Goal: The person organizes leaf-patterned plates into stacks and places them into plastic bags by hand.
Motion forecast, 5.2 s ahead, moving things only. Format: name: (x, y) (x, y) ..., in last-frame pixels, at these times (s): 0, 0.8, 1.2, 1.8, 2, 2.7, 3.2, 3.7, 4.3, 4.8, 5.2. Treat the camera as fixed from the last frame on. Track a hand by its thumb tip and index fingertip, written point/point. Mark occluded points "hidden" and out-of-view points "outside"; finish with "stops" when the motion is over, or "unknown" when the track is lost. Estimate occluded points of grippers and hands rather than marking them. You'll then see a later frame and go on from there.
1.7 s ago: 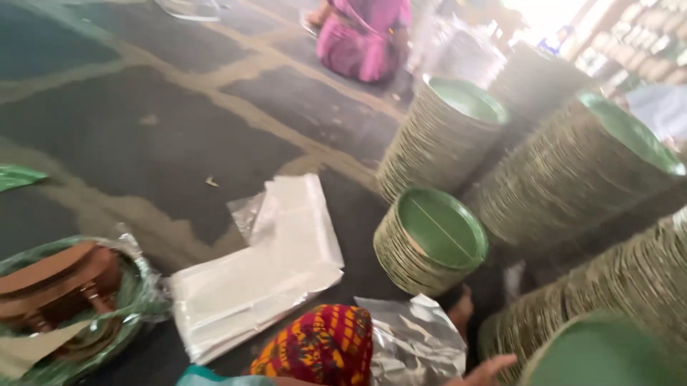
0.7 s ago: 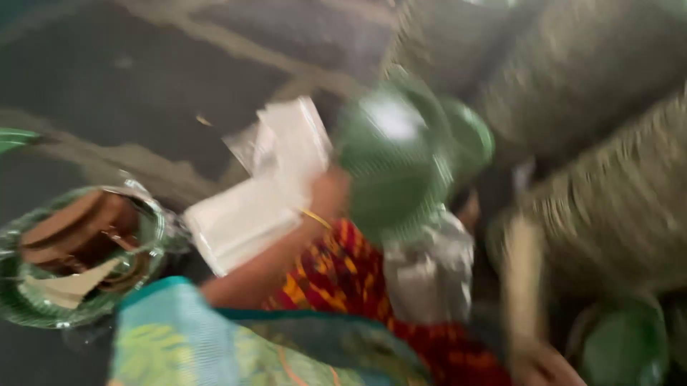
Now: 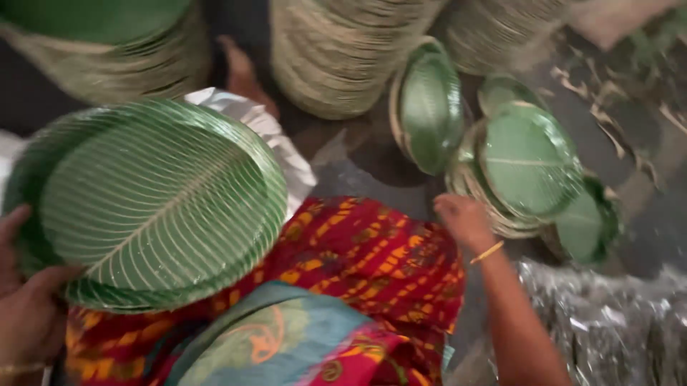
stack of green leaf-patterned plates: (148, 204) (358, 222) (358, 232) (319, 222) (304, 217) (290, 216) (296, 228) (249, 240) (430, 250) (459, 271) (461, 265)
bunch of clear plastic bags: (263, 134) (263, 134) (263, 134) (263, 134) (263, 134) (263, 134) (263, 134) (263, 134) (263, 134) (245, 179) (254, 184)
green leaf-patterned plate: (530, 161) (515, 178) (378, 229) hidden hidden hidden hidden hidden hidden hidden hidden
green leaf-patterned plate: hidden hidden (551, 199) (529, 158) (525, 150) hidden hidden hidden hidden hidden hidden
small bunch of green plates: hidden hidden hidden hidden hidden outside outside (289, 191) hidden hidden hidden
left hand: (84, 263)/(40, 200) (313, 241)/(303, 194) (342, 247)/(341, 199) (250, 244)/(238, 201) (243, 243)/(226, 206) (245, 260)/(225, 228) (247, 260)/(226, 229) (230, 241)/(210, 211) (367, 241)/(366, 211) (284, 248)/(287, 221) (255, 226)/(259, 203)
right hand: (439, 206)/(440, 200) (505, 200)/(505, 200) (365, 268)/(359, 255) unknown

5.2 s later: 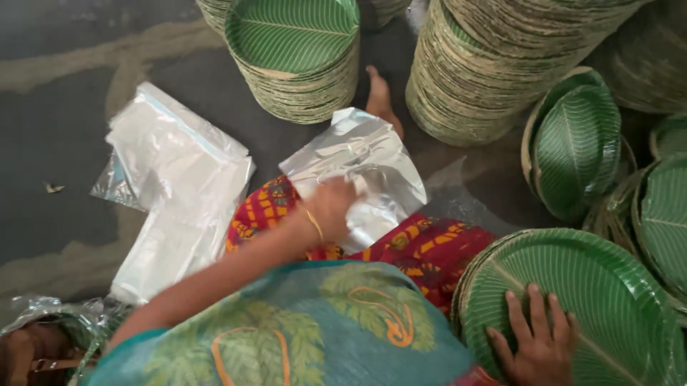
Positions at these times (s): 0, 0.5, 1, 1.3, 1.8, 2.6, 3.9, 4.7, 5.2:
stack of green leaf-patterned plates: (569, 316) (544, 304) (529, 287) (532, 285) (533, 290) (538, 294) (489, 317) stops
bunch of clear plastic bags: (356, 177) (318, 154) (276, 215) (275, 209) (276, 208) (284, 208) (274, 237) stops
clear plastic bag: hidden hidden hidden hidden hidden hidden (281, 167) (330, 183) (306, 182)
left hand: (349, 215)/(358, 195) (247, 182)/(247, 182) (295, 240)/(286, 232) (300, 256)/(298, 249) (303, 261)/(299, 255) (298, 239)/(296, 240) (301, 161)/(300, 148) (315, 189)/(313, 188) (247, 69)/(246, 81)
right hand: (491, 329)/(509, 295) (489, 321)/(503, 288) (497, 319)/(509, 285) (499, 317)/(513, 285) (495, 315)/(512, 286) (503, 316)/(518, 287) (310, 190)/(324, 138) (373, 164)/(374, 155) (355, 269)/(355, 264)

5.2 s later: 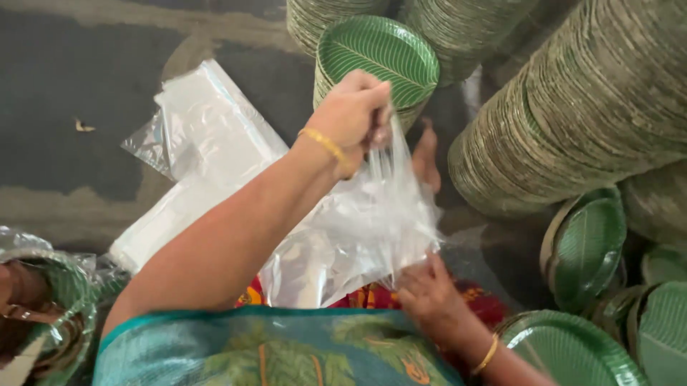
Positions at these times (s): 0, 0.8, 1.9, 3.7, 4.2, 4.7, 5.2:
stack of green leaf-patterned plates: (564, 354) (564, 354) (510, 349) hidden hidden hidden hidden
stack of green leaf-patterned plates: (586, 252) (586, 252) (586, 252) (586, 252) (586, 252) (577, 231) (506, 258)
clear plastic bag: (397, 204) (489, 207) (481, 340) hidden hidden hidden hidden
left hand: (397, 98)/(389, 107) (415, 192)/(430, 165) (356, 260)/(364, 231) (483, 335)/(481, 327) (405, 294)/(405, 296) (390, 266)/(392, 268) (492, 265)/(510, 223)
right hand: (404, 296)/(406, 291) (572, 255)/(586, 243) outside unknown

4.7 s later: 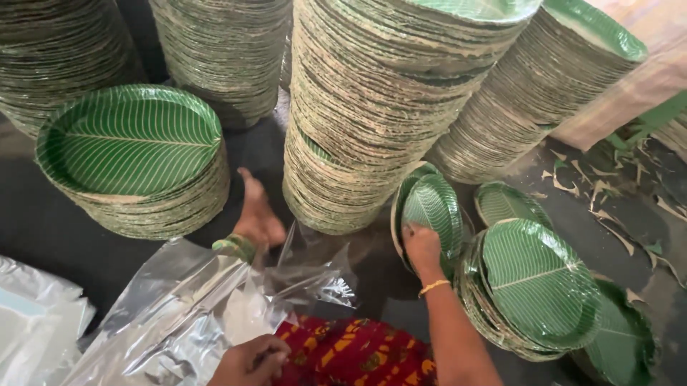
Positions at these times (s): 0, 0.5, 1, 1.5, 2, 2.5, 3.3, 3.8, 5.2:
stack of green leaf-patterned plates: (432, 220) (361, 344) (321, 342) (178, 347) (267, 347) (322, 359) (293, 340) (293, 350) (272, 336)
green leaf-patterned plate: (539, 281) (539, 281) (539, 281) (539, 281) (556, 300) (496, 264) hidden hidden hidden
green leaf-patterned plate: hidden (424, 226) (424, 226) (424, 226) (424, 226) (424, 226) (430, 214) (395, 270) hidden
left hand: (281, 355)/(285, 354) (357, 343)/(354, 288) (264, 334)/(261, 304) outside outside/(176, 326) (258, 384)/(243, 327) (232, 372)/(212, 324) (241, 377)/(216, 328) (235, 385)/(217, 337)
right hand: (406, 226)/(409, 227) (387, 337)/(377, 322) (397, 371)/(391, 352) outside (500, 289)/(505, 291) (473, 307)/(477, 309) (396, 266)/(398, 250) (420, 296)/(416, 280) (420, 2)/(427, 5)

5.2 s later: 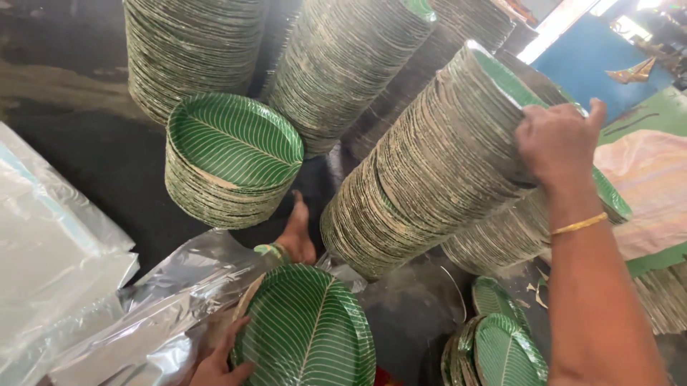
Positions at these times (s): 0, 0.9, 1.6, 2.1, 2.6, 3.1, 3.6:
stack of green leaf-patterned plates: (304, 330) (325, 334) outside outside outside outside outside
clear plastic bag: (343, 273) (343, 273) (343, 273) (343, 288) (321, 271) (249, 256) (358, 320)
left hand: (248, 366)/(246, 316) (262, 324)/(259, 311) outside (366, 347)/(366, 325) (326, 236)/(325, 241) (221, 228)/(220, 229) (358, 344)/(363, 331)
right hand: (529, 122)/(530, 124) outside outside outside outside outside (415, 349)/(413, 341)

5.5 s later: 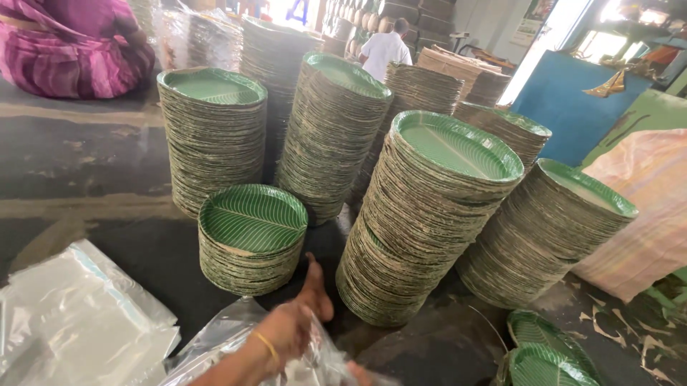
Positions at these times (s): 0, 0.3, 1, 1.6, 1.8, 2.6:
clear plastic bag: (320, 359) (320, 332) (408, 345) outside outside (344, 385)
left hand: (310, 308)/(314, 314) (313, 255)/(316, 260) (345, 333)/(350, 319) outside outside (290, 370)/(297, 361)

